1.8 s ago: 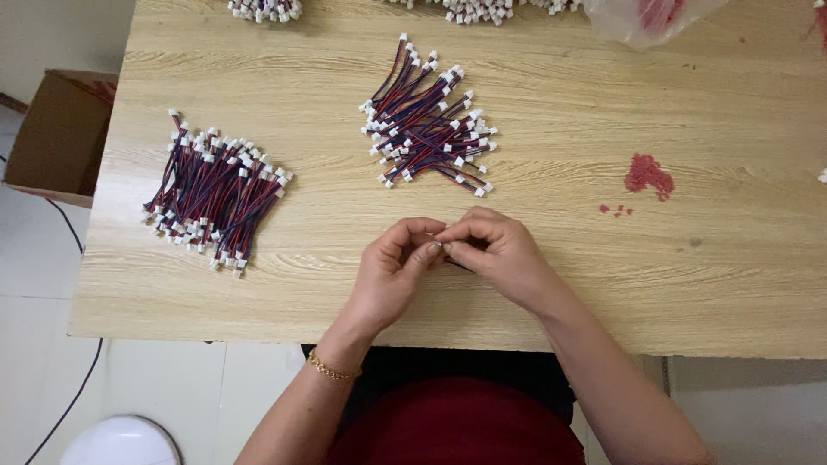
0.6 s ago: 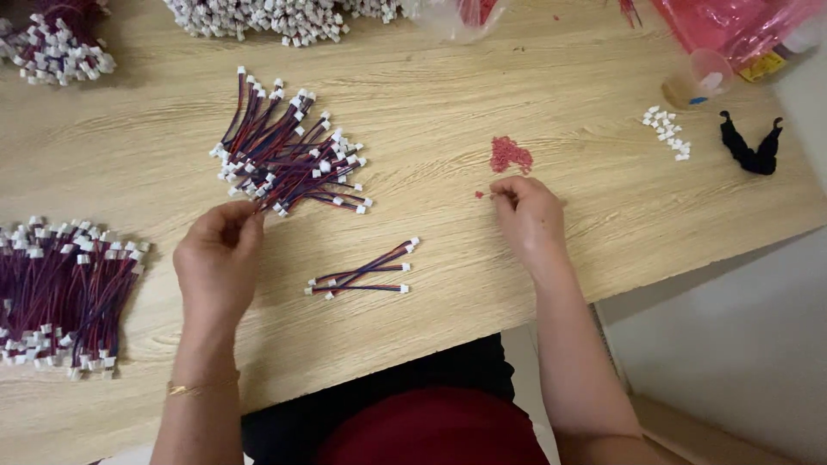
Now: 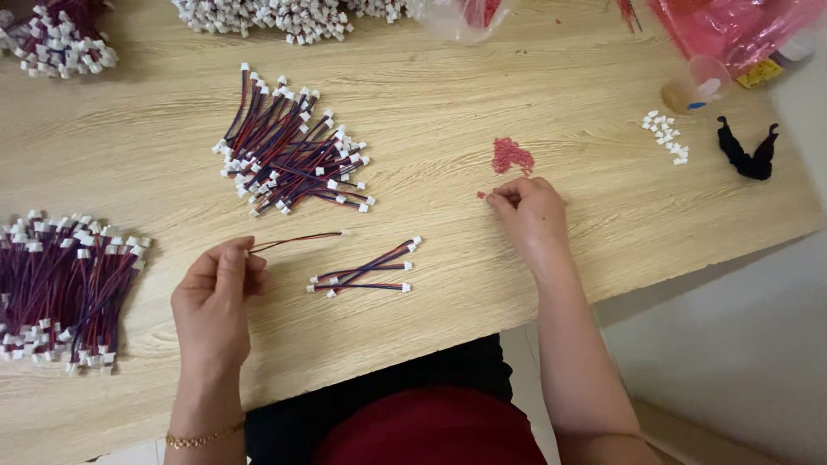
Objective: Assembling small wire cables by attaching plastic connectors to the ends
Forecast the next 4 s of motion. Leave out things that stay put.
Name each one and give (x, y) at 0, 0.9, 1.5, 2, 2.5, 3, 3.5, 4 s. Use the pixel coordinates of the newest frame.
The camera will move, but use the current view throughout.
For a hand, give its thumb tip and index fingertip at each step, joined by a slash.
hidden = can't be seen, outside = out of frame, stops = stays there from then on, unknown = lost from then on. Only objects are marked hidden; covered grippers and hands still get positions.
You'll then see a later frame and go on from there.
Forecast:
red and blue cable with white connectors: (297, 239) (339, 243) (345, 251) (351, 255) (355, 256) (350, 260) (340, 262) (328, 268)
tiny red plastic piece: hidden hidden hidden hidden hidden (471, 196) (306, 260) (304, 255)
left hand: (231, 249)/(246, 242) (294, 272)/(298, 258) (300, 277)/(305, 264) (308, 278)/(313, 266) (313, 279)/(318, 267) (302, 272)/(306, 260) (306, 262)/(302, 245) (304, 259)/(296, 242)
right hand: (491, 198)/(497, 193) (490, 201)/(493, 193) (484, 200)/(493, 195) (488, 195)/(488, 198) (487, 198)/(491, 202) (476, 205)/(478, 200) (326, 270)/(316, 259) (311, 261)/(303, 257)

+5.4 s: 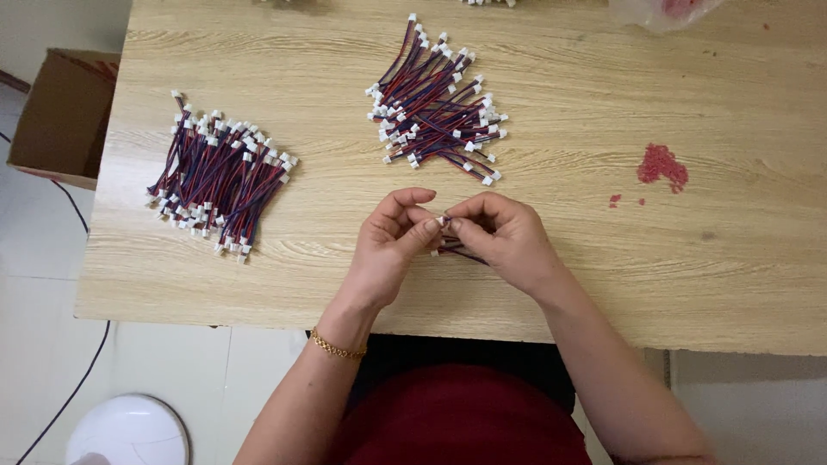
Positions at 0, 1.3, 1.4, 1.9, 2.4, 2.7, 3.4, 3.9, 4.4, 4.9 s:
red and blue cable with white connectors: (459, 231) (480, 234) (480, 234) (480, 234) (480, 234) (480, 234) (480, 234) (480, 234) hidden hidden
red and blue cable with white connectors: hidden hidden hidden hidden hidden hidden (419, 127) (421, 125) (474, 212) (489, 246)
tiny red plastic piece: hidden hidden hidden hidden (617, 199) (606, 193) (595, 200) (551, 198) (459, 206) (464, 235)
left hand: (436, 222)/(430, 196) (385, 127)/(382, 112) (391, 134)/(385, 122) (378, 152)/(374, 144) (398, 133)/(398, 124) (383, 133)/(384, 122) (381, 118)/(376, 110) (382, 114)/(379, 100) (451, 214)/(447, 198) (460, 237)/(452, 211)
right hand: (448, 231)/(442, 217) (641, 219)/(646, 207) (629, 215)/(635, 208) (617, 205)/(627, 207) (622, 200)/(633, 194) (609, 211)/(611, 194) (595, 213)/(599, 200) (549, 211)/(556, 193) (465, 216)/(463, 207) (464, 245)/(469, 235)

